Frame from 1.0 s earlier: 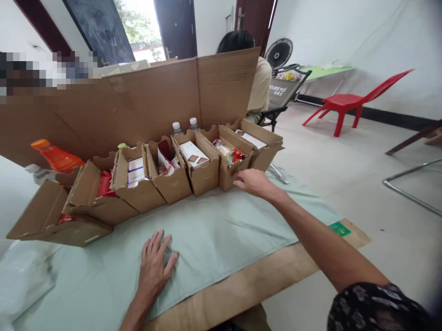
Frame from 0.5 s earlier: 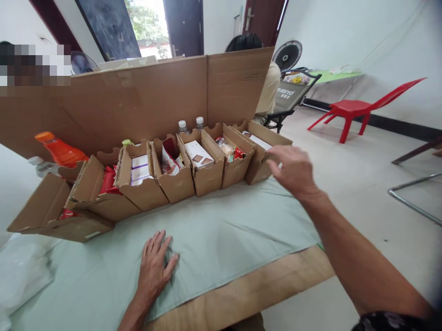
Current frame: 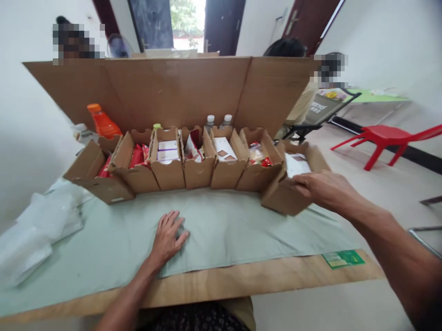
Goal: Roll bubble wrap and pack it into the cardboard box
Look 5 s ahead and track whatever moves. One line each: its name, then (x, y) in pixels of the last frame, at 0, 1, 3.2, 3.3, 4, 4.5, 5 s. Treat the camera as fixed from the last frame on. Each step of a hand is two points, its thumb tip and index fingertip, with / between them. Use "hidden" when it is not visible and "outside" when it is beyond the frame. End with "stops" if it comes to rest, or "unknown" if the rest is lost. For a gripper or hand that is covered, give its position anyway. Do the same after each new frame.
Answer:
open cardboard box holding a white carton: (294, 179) (212, 206) (190, 189) stops
clear bubble wrap sheet: hidden hidden (107, 242) (159, 253) (165, 259) (207, 257) (190, 252)
left hand: (184, 231)/(184, 220) (182, 232)/(173, 210) (83, 260)/(101, 246) (134, 261)/(147, 251) (166, 270)/(164, 219) (135, 268)/(139, 265) (147, 271)/(151, 255)
right hand: (294, 184)/(292, 188) (238, 212)/(235, 203) (197, 257)/(198, 232) (176, 275)/(176, 237) (163, 258)/(159, 258) (267, 224)/(270, 224) (237, 265)/(230, 248)

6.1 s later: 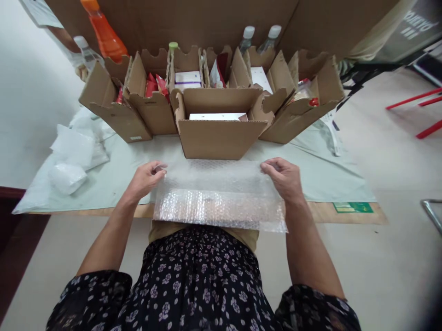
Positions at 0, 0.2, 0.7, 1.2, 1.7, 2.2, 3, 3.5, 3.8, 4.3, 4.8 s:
clear bubble wrap sheet: (220, 195) (213, 189) (211, 191) (212, 190) (212, 190) (215, 192) (210, 192) (209, 195) (188, 187) (175, 185) (178, 184)
left hand: (165, 172)/(166, 169) (164, 170)/(162, 160) (191, 187)/(188, 172) (185, 222)/(189, 197) (175, 214)/(182, 202) (165, 204)/(165, 203) (163, 192)/(161, 189) (158, 192)/(159, 191) (140, 156)/(143, 151) (158, 164)/(153, 153) (152, 149)/(151, 138)
right hand: (261, 164)/(262, 168) (262, 162)/(264, 159) (224, 181)/(226, 168) (261, 223)/(260, 203) (261, 214)/(255, 210) (276, 203)/(275, 206) (256, 184)/(259, 181) (253, 186)/(254, 187) (225, 205)/(224, 192) (194, 214)/(187, 210) (194, 212)/(187, 212)

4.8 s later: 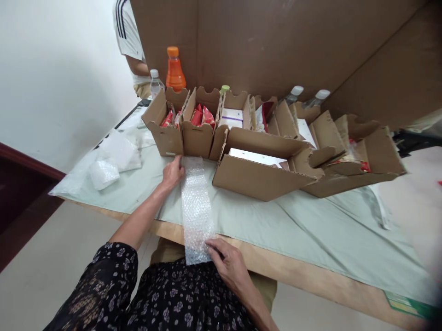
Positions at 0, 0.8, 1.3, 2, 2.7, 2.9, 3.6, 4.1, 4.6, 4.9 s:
clear bubble wrap sheet: (198, 210) (193, 209) (194, 196) (193, 190) stops
left hand: (180, 167)/(182, 156) (198, 204)/(202, 193) (170, 213)/(187, 204) (181, 208)/(181, 198) (179, 212)/(181, 195) (180, 217)/(183, 202) (178, 223)/(186, 215) (181, 221)/(185, 219) (181, 214)/(183, 215) (182, 212)/(183, 215)
right hand: (210, 248)/(202, 244) (199, 254)/(191, 249) (206, 230)/(200, 220) (200, 216)/(203, 199) (193, 228)/(186, 218) (192, 226)/(185, 218) (195, 223)/(189, 221) (196, 222)/(190, 219) (202, 223)/(196, 220) (202, 223)/(195, 220)

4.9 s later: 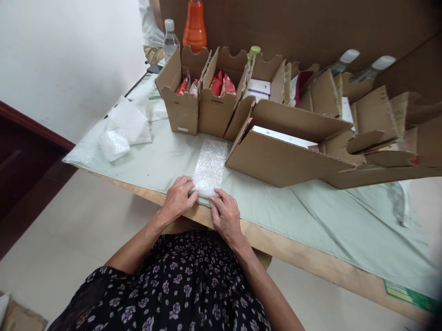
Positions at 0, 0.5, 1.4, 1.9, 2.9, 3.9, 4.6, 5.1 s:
open cardboard box holding a white carton: (287, 145) (287, 145) (287, 145) (287, 145) (287, 145) (287, 145) (294, 147) (296, 148)
clear bubble wrap sheet: (210, 169) (209, 168) (208, 176) (212, 186) (215, 204) (390, 181) (268, 112) (266, 126)
left hand: (194, 191)/(194, 193) (195, 190)/(195, 176) (191, 188)/(191, 190) (199, 192)/(200, 187) (216, 201)/(217, 196) (237, 164)/(245, 145) (254, 141)/(260, 139) (256, 140)/(262, 138)
right hand: (214, 203)/(207, 199) (211, 193)/(207, 188) (211, 198)/(208, 188) (216, 198)/(215, 188) (226, 202)/(228, 188) (388, 187)/(414, 176) (273, 112)/(262, 110) (264, 127)/(258, 131)

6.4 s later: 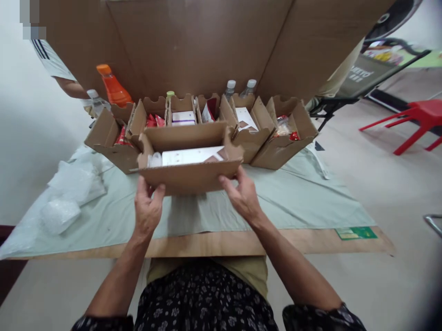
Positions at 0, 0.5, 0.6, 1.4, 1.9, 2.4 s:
open cardboard box holding a white carton: (190, 162) (209, 176) (220, 175) (337, 168) (335, 156) (326, 137)
clear bubble wrap sheet: (155, 160) (169, 186) (181, 188) hidden hidden hidden
left hand: (165, 183)/(157, 172) (183, 214)/(169, 191) (196, 217)/(179, 190) (326, 239)/(342, 214) (248, 209)/(255, 202) (249, 210)/(257, 205)
right hand: (222, 178)/(223, 169) (249, 187)/(242, 169) (270, 180)/(257, 163) (413, 147)/(348, 142) (326, 178)/(331, 170) (352, 152)/(356, 150)

